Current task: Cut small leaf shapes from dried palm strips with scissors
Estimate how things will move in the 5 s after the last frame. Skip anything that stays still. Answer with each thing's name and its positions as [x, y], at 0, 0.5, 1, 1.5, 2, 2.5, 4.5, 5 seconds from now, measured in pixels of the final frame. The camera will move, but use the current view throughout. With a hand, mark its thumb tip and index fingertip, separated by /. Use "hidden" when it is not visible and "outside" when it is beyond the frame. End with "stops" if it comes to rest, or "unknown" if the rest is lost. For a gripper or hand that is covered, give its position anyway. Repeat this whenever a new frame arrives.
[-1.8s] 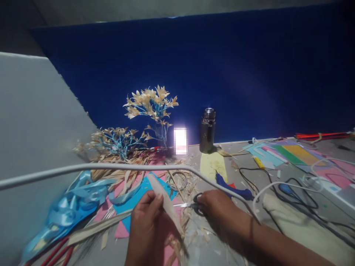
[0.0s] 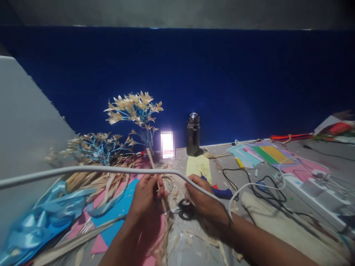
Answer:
wide dried palm strip: hidden hidden hidden [171, 201] [176, 193] [168, 201] [165, 206] [158, 204]
thin wooden stick: [155, 174] [176, 196] [146, 190] [155, 196] [163, 202] [167, 198] [169, 211] [174, 203]
left hand: [164, 175]/[164, 180] [177, 194]/[174, 216] [154, 196]/[157, 201] [178, 198]/[174, 218] [164, 203]/[166, 203] [170, 194]/[167, 218] [167, 200]/[169, 223] [174, 203]/[175, 223]
right hand: [184, 183]/[184, 190] [178, 199]/[180, 206] [186, 182]/[191, 192] [180, 198]/[184, 208] [186, 186]/[191, 197] [178, 202]/[180, 208] [177, 202]/[188, 212] [176, 206]/[183, 214]

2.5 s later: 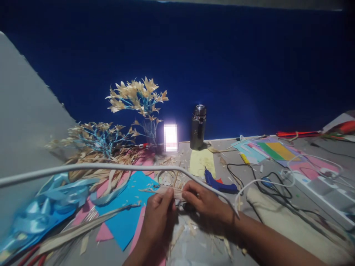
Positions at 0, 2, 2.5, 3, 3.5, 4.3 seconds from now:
wide dried palm strip: [173, 193] [171, 198] [164, 196] [162, 196] [176, 195] [171, 193]
thin wooden stick: [173, 191] [175, 203] [180, 196] [183, 197] [169, 207] [178, 200]
left hand: [176, 187]/[173, 210] [173, 192]/[175, 215] [180, 196]/[180, 215] [182, 194]/[183, 222] [169, 190]/[169, 211] [179, 187]/[180, 218]
right hand: [183, 195]/[185, 200] [184, 194]/[194, 205] [182, 198]/[189, 207] [184, 197]/[187, 213] [186, 189]/[194, 200] [185, 194]/[190, 202]

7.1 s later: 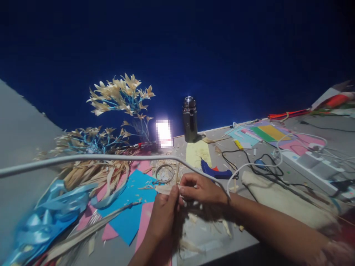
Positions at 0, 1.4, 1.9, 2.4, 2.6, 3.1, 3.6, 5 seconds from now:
wide dried palm strip: [168, 190] [166, 193] [171, 184] [165, 198] [172, 192] [173, 182] [170, 192] [186, 177]
thin wooden stick: [176, 185] [180, 188] [150, 202] [177, 202] [164, 202] [126, 174] [121, 154] hidden
left hand: [179, 187]/[180, 208] [178, 188]/[181, 214] [151, 182]/[161, 201] [174, 189]/[178, 220] [159, 183]/[161, 214] [132, 163]/[129, 163] [125, 150]/[126, 148] [187, 185]/[181, 190]
right hand: [178, 192]/[184, 195] [179, 192]/[184, 203] [181, 183]/[190, 190] [178, 202]/[185, 211] [181, 190]/[189, 198] [183, 183]/[193, 188] [182, 191]/[191, 194] [179, 184]/[180, 184]

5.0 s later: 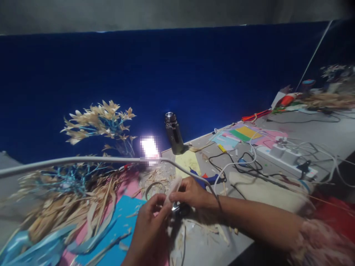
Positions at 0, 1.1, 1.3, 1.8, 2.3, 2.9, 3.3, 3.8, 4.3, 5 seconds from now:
black-handled scissors: [176, 208] [171, 188] [172, 187] [169, 199] [171, 206] [165, 204] [164, 208] [165, 208] [166, 202] [177, 184]
wide dried palm strip: [174, 191] [146, 189] [144, 190] [150, 202] [151, 216] [168, 235] stops
small palm leaf piece: hidden hidden hidden hidden hidden [147, 193] [146, 195] [148, 196] [149, 195] [172, 206]
left hand: [176, 200]/[171, 207] [146, 194]/[146, 203] [143, 195]/[143, 203] [154, 197]/[150, 209] [152, 192]/[153, 200] [152, 193]/[146, 197] [153, 194]/[148, 201] [153, 194]/[149, 203] [156, 195]/[152, 203] [170, 207]/[165, 211]
right hand: [169, 200]/[171, 201] [180, 194]/[180, 193] [176, 203]/[176, 196] [172, 216]/[176, 209] [179, 213]/[179, 211] [167, 218]/[172, 218] [168, 224]/[175, 222] [167, 225]/[176, 221] [163, 219]/[175, 217] [169, 199]/[172, 193]

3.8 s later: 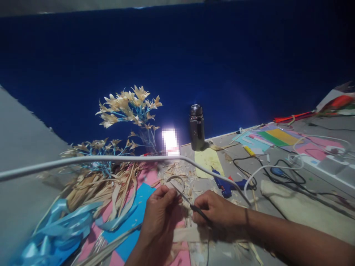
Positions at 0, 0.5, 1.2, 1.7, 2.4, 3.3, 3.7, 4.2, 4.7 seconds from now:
black-handled scissors: [190, 205] [191, 199] [204, 181] [201, 184] [204, 179] [192, 199] [190, 207] [192, 207] [192, 203]
small palm leaf piece: [172, 189] [174, 187] [198, 205] [196, 204] [197, 206] [177, 194] [172, 193] [171, 192] [174, 193]
left hand: [179, 188]/[173, 196] [181, 190]/[175, 197] [199, 206]/[191, 208] [200, 206]/[194, 211] [196, 210]/[191, 216] [178, 194]/[173, 193] [177, 192]/[171, 193] [178, 194]/[172, 193] [180, 196]/[174, 199]
right hand: [192, 223]/[202, 222] [188, 217]/[199, 216] [195, 196]/[197, 190] [195, 206]/[195, 197] [200, 201]/[198, 195] [189, 216]/[197, 219] [189, 228]/[201, 229] [191, 225]/[199, 228] [191, 222]/[197, 226]

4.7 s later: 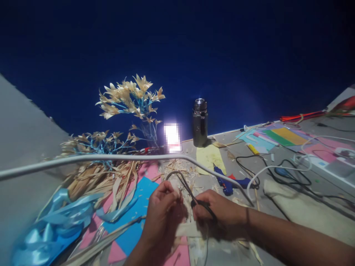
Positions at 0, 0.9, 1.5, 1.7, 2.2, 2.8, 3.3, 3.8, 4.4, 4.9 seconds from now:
black-handled scissors: [194, 199] [193, 202] [193, 202] [193, 203] [195, 195] [199, 204] [198, 207] [198, 204] stops
small palm leaf piece: [175, 188] [178, 188] [178, 187] [179, 187] [179, 189] [177, 195] [177, 196] [176, 193] stops
right hand: [192, 218]/[198, 222] [193, 224]/[202, 224] [192, 223]/[202, 224] [193, 223]/[203, 223] [191, 209]/[200, 219] [204, 224]/[210, 227] [203, 228]/[214, 229] [201, 227]/[212, 227] [200, 229]/[213, 227] [199, 225]/[212, 225]

